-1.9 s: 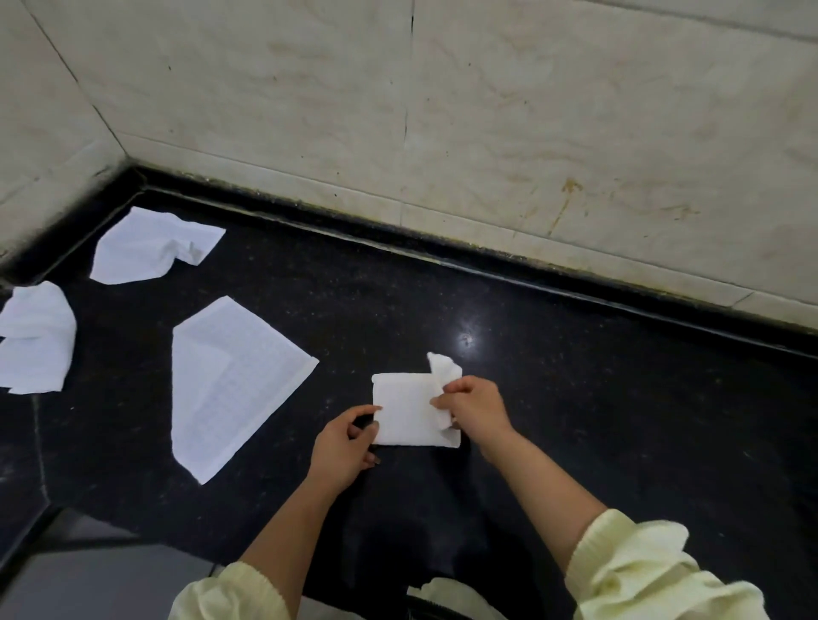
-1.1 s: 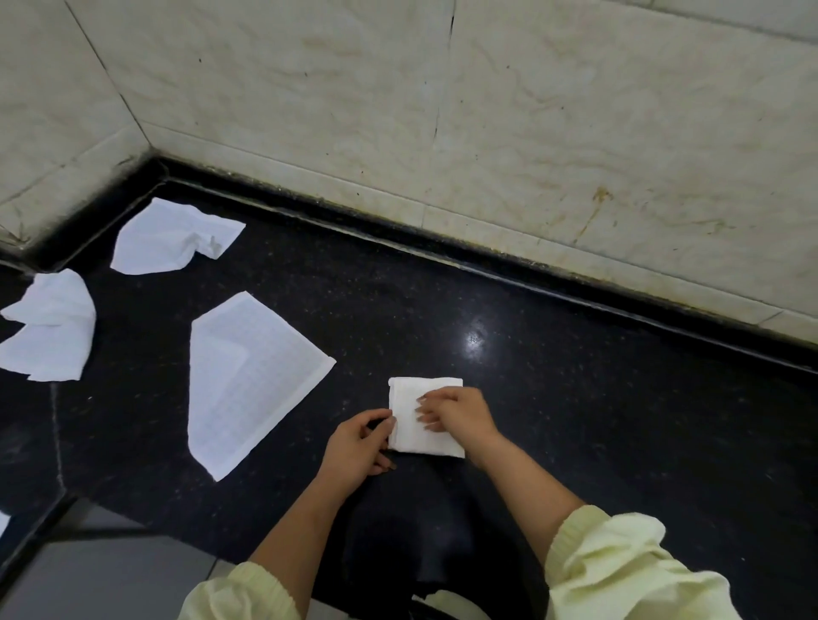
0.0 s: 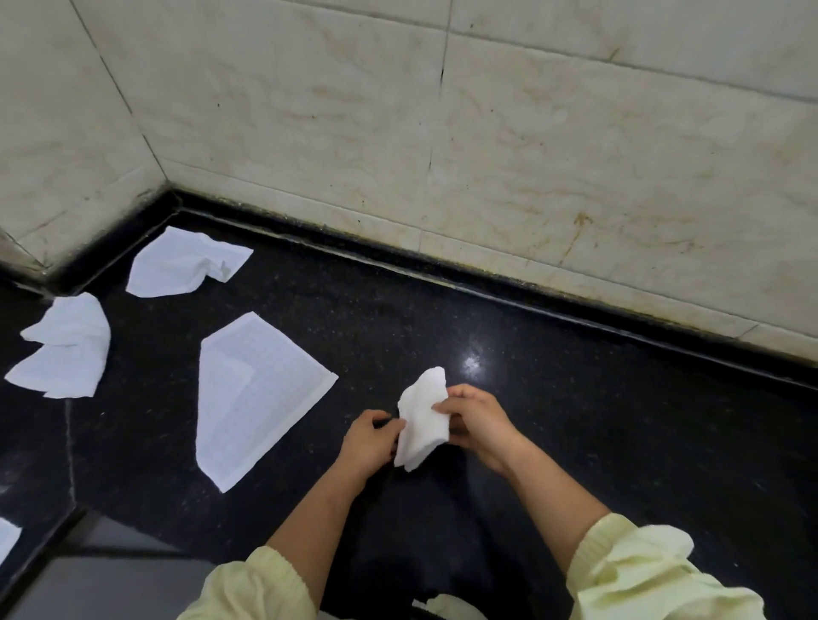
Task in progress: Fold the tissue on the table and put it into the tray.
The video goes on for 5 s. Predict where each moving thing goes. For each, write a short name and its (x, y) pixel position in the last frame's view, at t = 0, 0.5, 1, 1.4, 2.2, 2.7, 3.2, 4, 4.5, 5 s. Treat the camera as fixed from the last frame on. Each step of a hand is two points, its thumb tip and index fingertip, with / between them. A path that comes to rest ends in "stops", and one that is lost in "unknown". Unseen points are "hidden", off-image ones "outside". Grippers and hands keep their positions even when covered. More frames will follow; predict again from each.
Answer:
white tissue: (423, 418) (475, 416) (706, 476) outside outside outside outside outside hidden hidden
left hand: (404, 422)/(398, 420) (448, 411)/(451, 409) (649, 447)/(646, 435) outside outside outside outside outside (804, 574)/(804, 581) (389, 525)/(367, 502)
right hand: (436, 409)/(436, 402) (500, 412)/(498, 402) (727, 484)/(706, 455) outside outside outside outside outside outside (468, 484)/(467, 466)

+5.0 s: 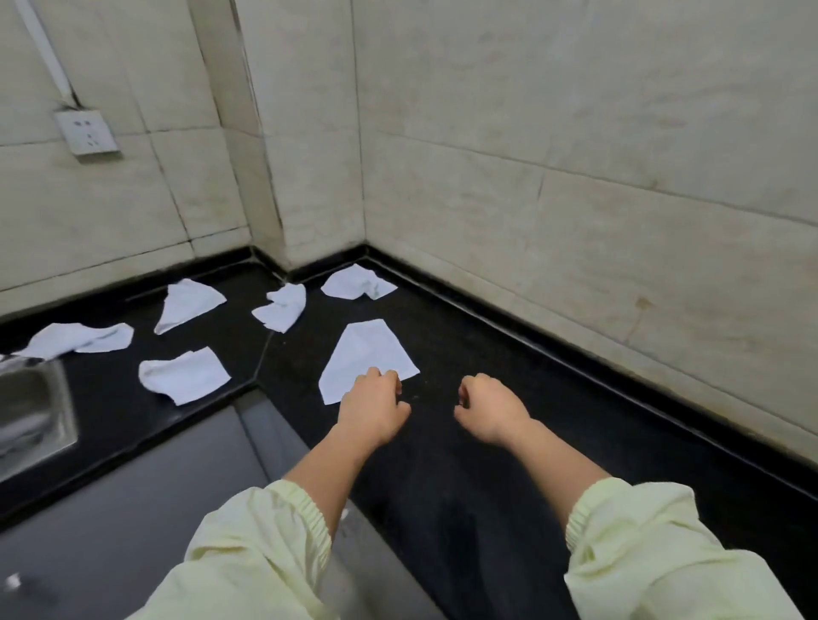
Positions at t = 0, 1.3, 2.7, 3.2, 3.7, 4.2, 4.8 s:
white tissue: (366, 357) (371, 383) (413, 384) (411, 390) (417, 385) stops
left hand: (402, 397)/(396, 386) (329, 365)/(321, 364) (360, 352)/(370, 350) (357, 363)/(360, 370) (373, 342)/(372, 348) (378, 331)/(378, 334) (377, 334)/(370, 333)
right hand: (457, 404)/(463, 399) (380, 358)/(410, 358) (426, 379)/(427, 383) (439, 390)/(439, 385) (447, 362)/(445, 364) (453, 358)/(452, 360) (458, 360)/(463, 365)

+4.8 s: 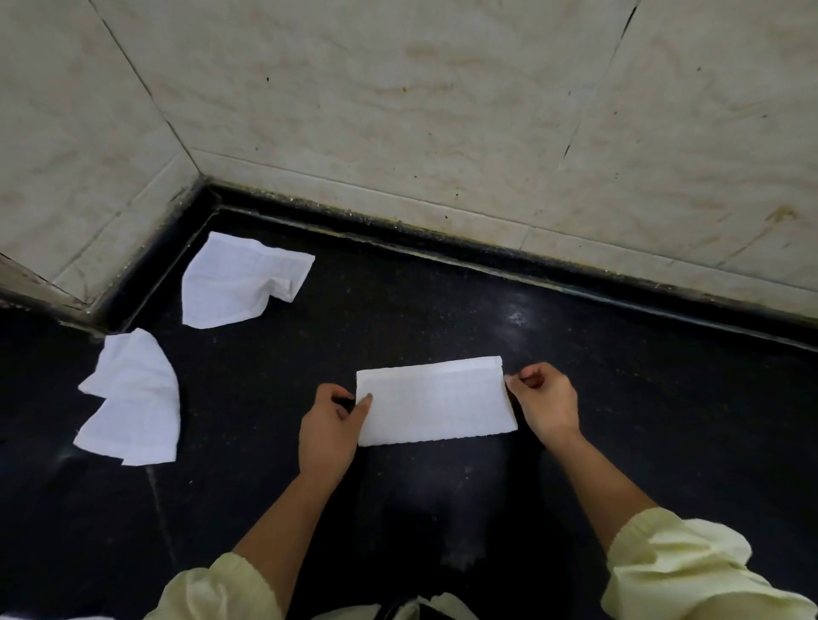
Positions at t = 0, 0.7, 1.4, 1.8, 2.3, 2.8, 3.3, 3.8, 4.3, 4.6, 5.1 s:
white tissue: (435, 401) (433, 402) (433, 405) (416, 406) (390, 400) (389, 404) (394, 407) (378, 397) (405, 396) (476, 416) outside
left hand: (367, 395)/(350, 396) (378, 433)/(363, 423) (375, 435)/(361, 424) (359, 433)/(361, 422) (361, 432)/(360, 420) (350, 415)/(357, 420) (358, 425)/(355, 415) (361, 420)/(358, 415) (382, 402)/(393, 388) (449, 409)/(458, 396) (798, 554)/(800, 528)
right hand: (509, 376)/(517, 380) (498, 413)/(509, 419) (496, 402)/(500, 403) (458, 393)/(458, 387) (383, 413)/(381, 413) (384, 411)/(366, 408) (425, 398)/(429, 400) (388, 392)/(394, 382) (429, 394)/(431, 380) (510, 427)/(509, 407) outside

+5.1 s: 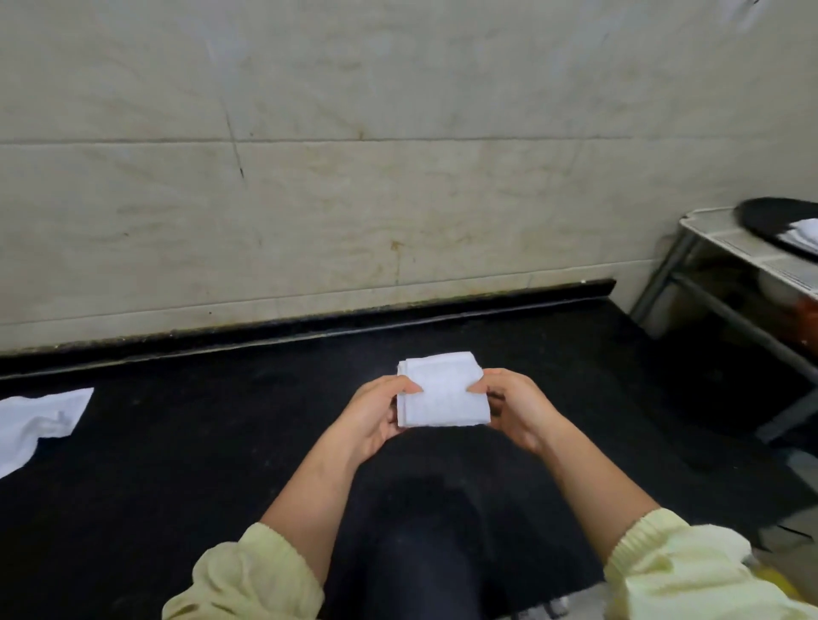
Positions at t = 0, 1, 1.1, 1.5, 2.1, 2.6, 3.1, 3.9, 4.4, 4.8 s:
white tissue: (442, 391) (799, 262) outside outside outside outside outside hidden hidden hidden
left hand: (419, 392)/(425, 382) (767, 259)/(762, 257) (789, 248)/(787, 245) outside outside outside (806, 213)/(798, 212) (536, 367)/(515, 360) (296, 460)/(276, 455) (131, 477)/(121, 475)
right hand: (471, 392)/(464, 380) outside outside outside outside outside outside (571, 347)/(562, 340) (349, 416)/(341, 398) (204, 434)/(201, 420)

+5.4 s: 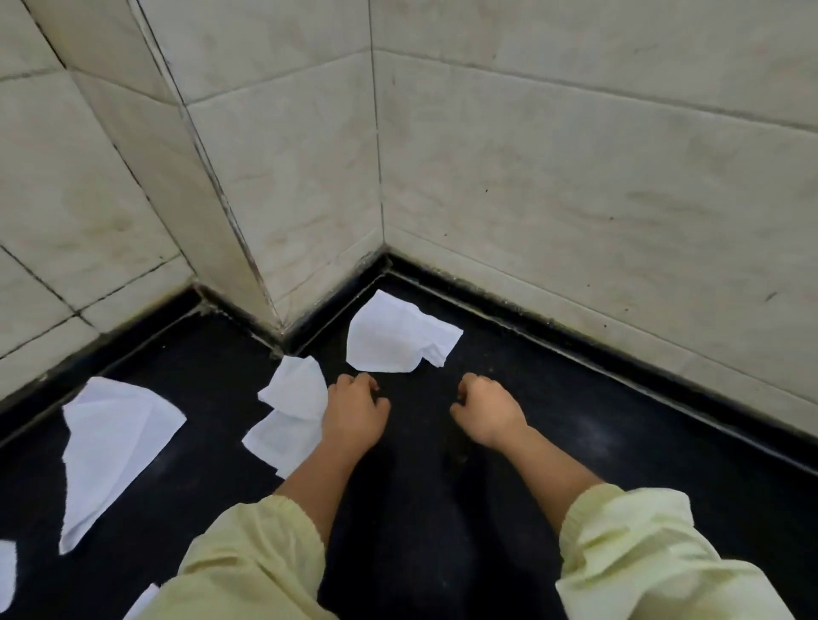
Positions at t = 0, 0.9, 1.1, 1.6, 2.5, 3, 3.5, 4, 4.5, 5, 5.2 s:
white tissue: (397, 334) (401, 333) (418, 345) (519, 414) (555, 513) (546, 536) (547, 512) (543, 490) stops
left hand: (379, 395)/(373, 383) (361, 343)/(364, 342) (367, 341)/(376, 336) (459, 379)/(479, 363) (489, 554)/(511, 547) (473, 601)/(494, 585) (489, 531)/(487, 537) (487, 446)/(486, 454) (486, 438)/(466, 437) (485, 488)/(461, 477) (484, 488)/(461, 475)
right hand: (459, 404)/(463, 400) (444, 352)/(445, 365) (467, 363)/(462, 372) (613, 405)/(607, 409) (650, 603)/(633, 603) outside (666, 596)/(643, 582) (624, 492)/(624, 493) (625, 484)/(629, 486) (613, 512)/(623, 547) (610, 513)/(622, 527)

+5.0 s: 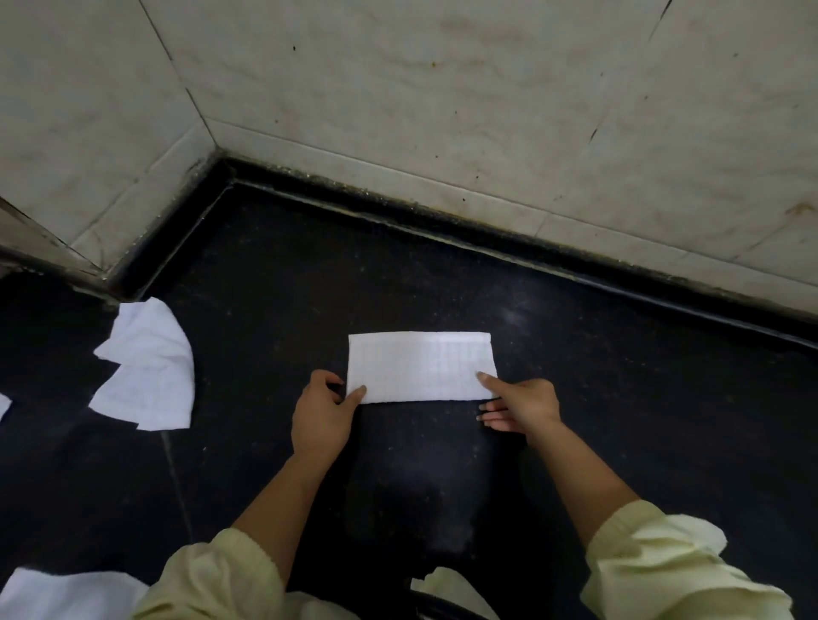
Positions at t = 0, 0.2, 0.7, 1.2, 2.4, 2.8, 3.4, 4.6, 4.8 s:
white tissue: (422, 367) (421, 367) (454, 390) (438, 389) (416, 389) (415, 390) (414, 386) (483, 366) (539, 379)
left hand: (361, 385)/(339, 381) (361, 385)/(339, 379) (382, 413)/(372, 410) (385, 403)/(377, 409) (389, 398)/(376, 415) (382, 406)/(377, 411) (380, 409)/(374, 416) (456, 356)/(462, 350) (516, 368)/(519, 357)
right hand: (476, 375)/(488, 401) (474, 376)/(488, 384) (520, 410)/(529, 406) (479, 384)/(484, 384) (467, 367)/(464, 368) (439, 385)/(444, 387) (437, 387)/(435, 376) (509, 376)/(509, 352) (570, 396)/(568, 370)

